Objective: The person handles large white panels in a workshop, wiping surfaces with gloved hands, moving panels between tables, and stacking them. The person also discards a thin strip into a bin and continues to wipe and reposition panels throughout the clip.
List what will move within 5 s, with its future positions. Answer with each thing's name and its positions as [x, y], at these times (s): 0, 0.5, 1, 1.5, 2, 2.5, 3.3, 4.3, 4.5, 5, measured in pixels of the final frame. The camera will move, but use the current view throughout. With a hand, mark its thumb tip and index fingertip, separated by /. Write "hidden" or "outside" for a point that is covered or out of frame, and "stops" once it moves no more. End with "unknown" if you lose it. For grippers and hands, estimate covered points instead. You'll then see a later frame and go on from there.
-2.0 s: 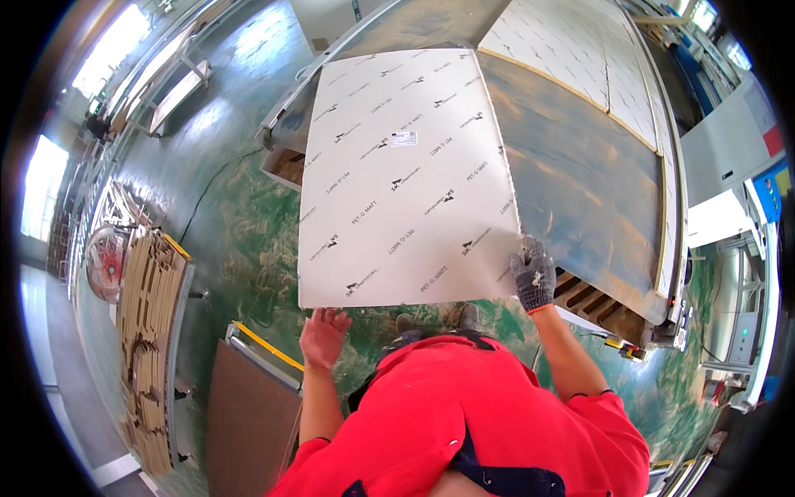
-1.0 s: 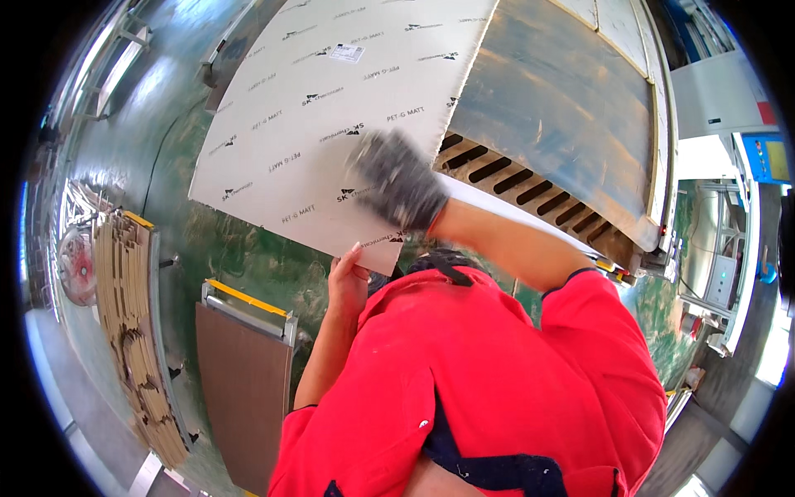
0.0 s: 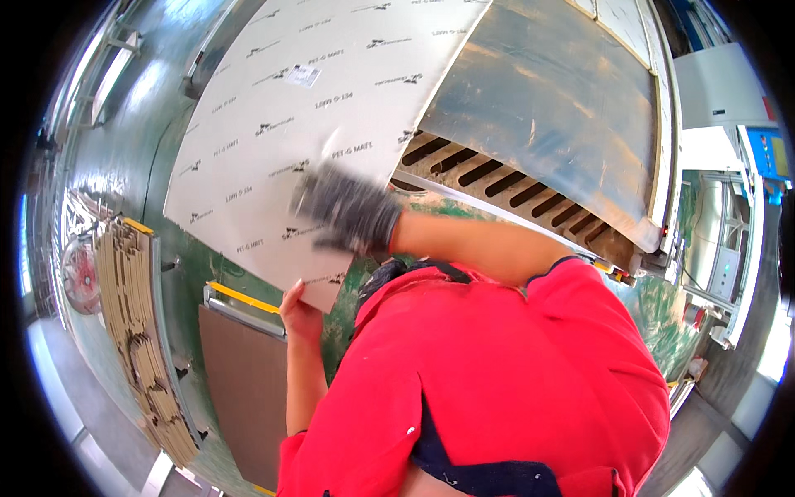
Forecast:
large white film-covered panel: [298, 112] [283, 155] [276, 162] [272, 152] [280, 156] [294, 156] [340, 136] [532, 331] [506, 333] [538, 356]
left hand: [296, 284]/[309, 266] [275, 325]/[285, 307] [272, 330]/[283, 308] [267, 326]/[277, 306] [266, 327]/[276, 309] [245, 325]/[258, 306] [220, 275]/[235, 267] [661, 250]/[637, 229] [642, 268]/[628, 244] [670, 338]/[665, 318]
right hand: [318, 250]/[298, 209] [394, 68]/[395, 33] [355, 121]/[350, 82] [346, 145]/[327, 109] [389, 27]/[387, 0] [411, 31]/[414, 12] [530, 85]/[527, 103] [457, 486]/[437, 469] [439, 468]/[413, 455] [467, 454]/[452, 441]

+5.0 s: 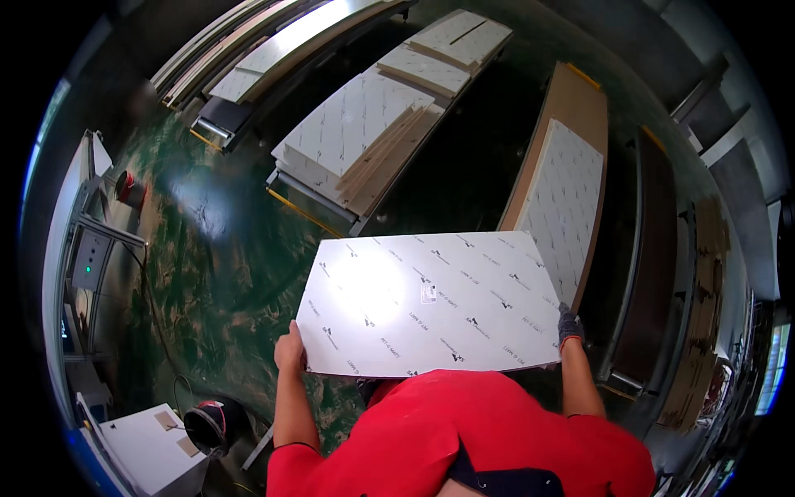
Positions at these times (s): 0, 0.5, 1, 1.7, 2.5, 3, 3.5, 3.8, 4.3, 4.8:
large white film-covered panel: [429, 301] [410, 230] [392, 163] [371, 151] [369, 140] [362, 137] stops
left hand: [293, 322]/[296, 341] [278, 253]/[281, 278] [276, 225]/[290, 245] [310, 210]/[322, 225] [332, 207]/[313, 219] [383, 176]/[379, 181] [376, 185]/[377, 190] [411, 251]/[412, 258] [472, 332]/[472, 334] [486, 396]/[486, 389]
right hand: [562, 303]/[562, 310] [540, 215]/[540, 226] [502, 107]/[504, 126] [445, 93]/[447, 96] [433, 108]/[434, 103] [460, 123]/[460, 121] [483, 143]/[483, 148] [496, 179]/[499, 181] [447, 176]/[453, 177] [405, 277]/[409, 274]

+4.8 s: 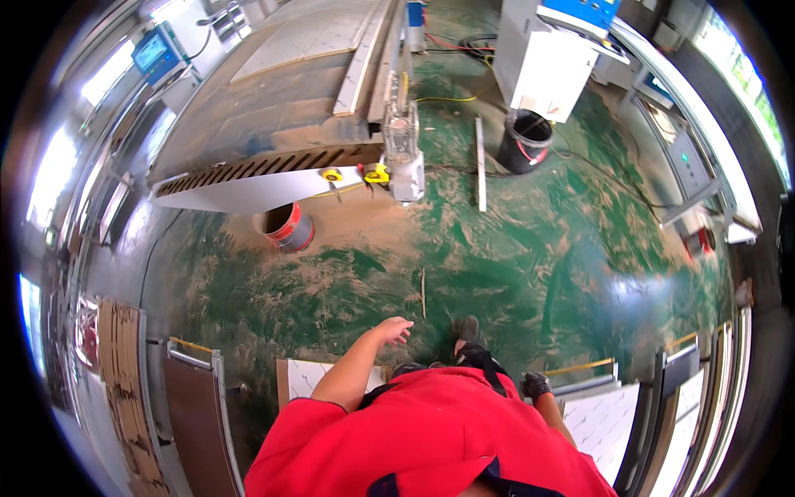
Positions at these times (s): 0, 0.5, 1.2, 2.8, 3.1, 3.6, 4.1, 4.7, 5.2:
long narrow white strip: [361, 56] [361, 56] [347, 44] [331, 61] [325, 65] [325, 65] [325, 65] [327, 72] [327, 77]
left hand: [411, 322]/[409, 326] [323, 299]/[324, 304] [279, 238]/[282, 243] [307, 182]/[329, 183] [296, 196]/[319, 194] [298, 198]/[319, 198] [320, 180]/[343, 178] [336, 168]/[352, 169] [341, 167]/[349, 169]
right hand: [527, 372]/[527, 377] [472, 157]/[470, 159] [343, 111]/[355, 97] [334, 137]/[329, 119] [332, 157]/[324, 144] [335, 137]/[329, 122] [340, 165]/[329, 151] [340, 152]/[332, 140] [344, 157]/[332, 148]

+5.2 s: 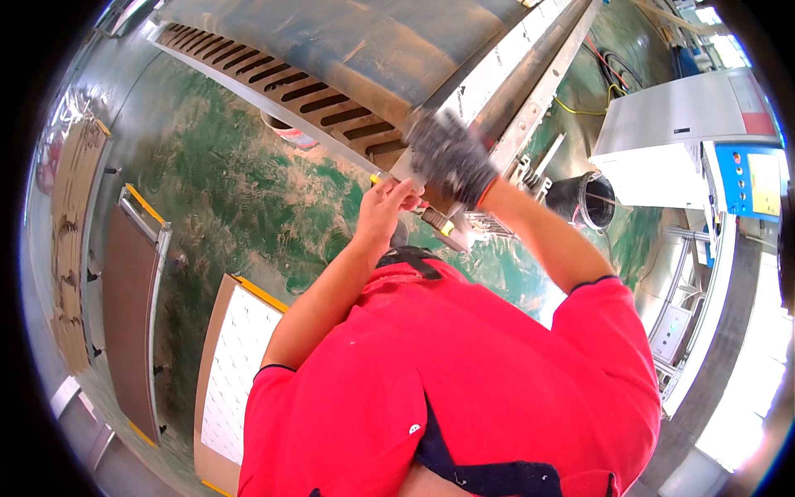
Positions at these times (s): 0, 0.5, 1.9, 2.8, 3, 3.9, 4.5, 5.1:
long narrow white strip: [497, 65] [493, 67] [476, 65] [424, 100] [417, 106] [397, 110] [399, 106] [407, 87]
left hand: [405, 181]/[413, 184] [403, 188]/[409, 192] [352, 197]/[365, 202] [265, 304]/[278, 296] [250, 323]/[263, 316] [208, 359]/[217, 351] [187, 378]/[194, 371] [178, 371]/[184, 363]
right hand: [419, 169]/[410, 138] [399, 202]/[386, 164] [375, 132]/[380, 101] [350, 148]/[349, 114] [381, 113]/[388, 89] [298, 189]/[292, 153] [293, 187]/[288, 153] [325, 130]/[325, 102]

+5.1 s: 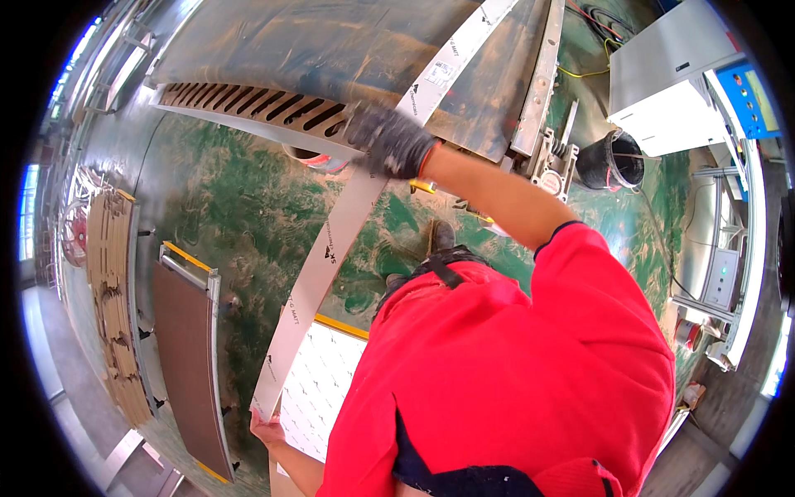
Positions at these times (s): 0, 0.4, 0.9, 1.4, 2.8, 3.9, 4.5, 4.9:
long narrow white strip: [420, 99] [422, 96] [420, 99] [417, 113] [335, 261] [315, 314] [306, 298] [343, 216]
left hand: [251, 410]/[257, 401] [249, 409]/[255, 400] [289, 301]/[254, 289] [354, 258]/[327, 248] [309, 395]/[281, 378] [292, 418]/[271, 402] [288, 266]/[300, 285] [363, 150]/[351, 179]
right hand: [357, 157]/[350, 132] [410, 81]/[409, 61] [411, 83]/[409, 62] [357, 227]/[352, 197] [375, 165]/[366, 135] [420, 71]/[420, 48] [421, 67]/[422, 46] [420, 64]/[423, 40]

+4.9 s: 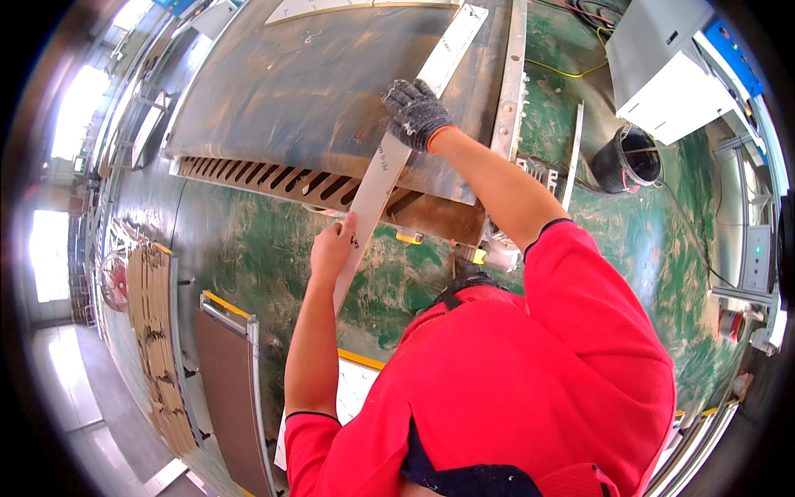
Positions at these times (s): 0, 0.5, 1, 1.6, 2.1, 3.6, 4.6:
long narrow white strip: [342, 276] [345, 312] [333, 353] [327, 386] [332, 405] [333, 432] [333, 450]
left hand: [350, 216]/[348, 240] [348, 266]/[351, 282] [334, 310]/[338, 329] [327, 349]/[331, 366] [326, 395]/[330, 412] [323, 432]/[326, 445] [323, 459]/[326, 466]
right hand: [389, 121]/[389, 95] [372, 153]/[363, 127] [343, 227]/[327, 197] [334, 264]/[311, 236] [358, 191]/[340, 167] [407, 113]/[405, 99] [371, 177]/[370, 176]

